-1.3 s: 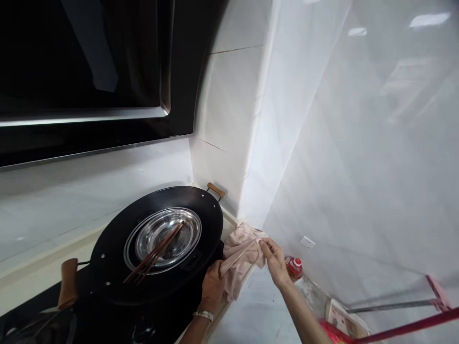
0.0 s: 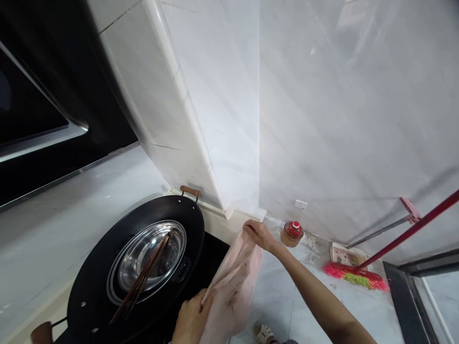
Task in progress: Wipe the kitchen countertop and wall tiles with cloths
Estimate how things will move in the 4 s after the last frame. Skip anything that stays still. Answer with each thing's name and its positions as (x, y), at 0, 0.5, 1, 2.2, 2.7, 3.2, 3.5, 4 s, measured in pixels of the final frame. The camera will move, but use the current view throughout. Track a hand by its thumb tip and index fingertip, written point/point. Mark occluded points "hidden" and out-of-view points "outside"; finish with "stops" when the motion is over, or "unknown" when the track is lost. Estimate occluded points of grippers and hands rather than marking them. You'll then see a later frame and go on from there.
stained pink cloth: (233, 286) (258, 272) (239, 252) (261, 252) (282, 233) (269, 248) (247, 221) (245, 209)
left hand: (214, 292)/(216, 296) (227, 277)/(230, 282) (216, 264)/(213, 264) (276, 297)/(282, 287) (267, 249)/(258, 227) (235, 247)/(238, 245) (210, 221)/(214, 211) (208, 221)/(212, 211)
right hand: (246, 227)/(245, 232) (265, 214)/(265, 220) (257, 215)/(253, 213) unknown

